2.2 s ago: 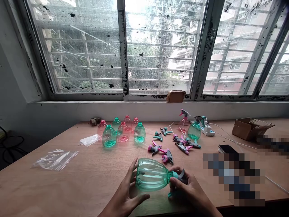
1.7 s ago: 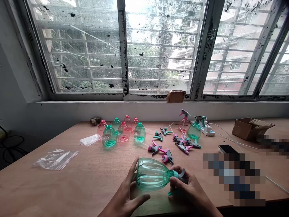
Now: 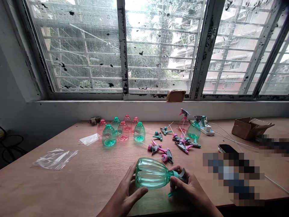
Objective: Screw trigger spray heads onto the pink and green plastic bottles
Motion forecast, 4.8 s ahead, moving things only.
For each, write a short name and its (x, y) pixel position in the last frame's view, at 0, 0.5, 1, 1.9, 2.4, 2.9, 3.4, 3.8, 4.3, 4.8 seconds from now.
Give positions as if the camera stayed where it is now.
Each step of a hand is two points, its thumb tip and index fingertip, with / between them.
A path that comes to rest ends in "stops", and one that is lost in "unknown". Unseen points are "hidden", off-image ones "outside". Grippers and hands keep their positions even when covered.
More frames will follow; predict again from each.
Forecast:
left hand: (146, 187)/(143, 161) (146, 188)/(142, 161) (147, 189)/(143, 161) (147, 190)/(141, 161) (146, 188)/(141, 160) (147, 194)/(138, 159) (146, 191)/(139, 159) (145, 189)/(139, 159) (145, 186)/(141, 160) (146, 191)/(142, 160)

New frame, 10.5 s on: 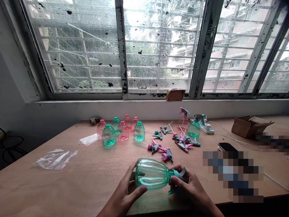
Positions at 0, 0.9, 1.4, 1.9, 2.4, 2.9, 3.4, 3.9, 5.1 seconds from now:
left hand: (146, 185)/(143, 161) (146, 190)/(138, 157) (144, 184)/(139, 157) (144, 183)/(141, 158) (143, 179)/(142, 158) stops

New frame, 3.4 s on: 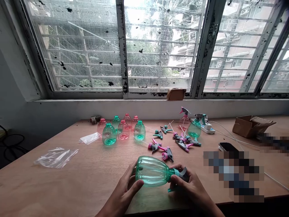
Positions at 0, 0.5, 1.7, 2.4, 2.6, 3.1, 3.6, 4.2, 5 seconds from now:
left hand: (142, 178)/(142, 157) (143, 179)/(141, 157) (144, 179)/(142, 156) (145, 183)/(142, 157) (143, 180)/(142, 157) (143, 180)/(141, 158) (146, 186)/(141, 158) (145, 185)/(138, 155) (147, 189)/(140, 157)

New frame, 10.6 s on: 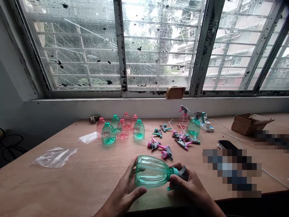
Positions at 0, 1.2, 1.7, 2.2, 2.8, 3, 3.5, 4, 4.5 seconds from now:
left hand: (145, 185)/(139, 154) (145, 184)/(137, 154) (143, 184)/(138, 156) (145, 186)/(137, 155) (146, 189)/(140, 156) (146, 187)/(138, 154) (144, 185)/(138, 155) (146, 191)/(137, 156) (145, 189)/(138, 156)

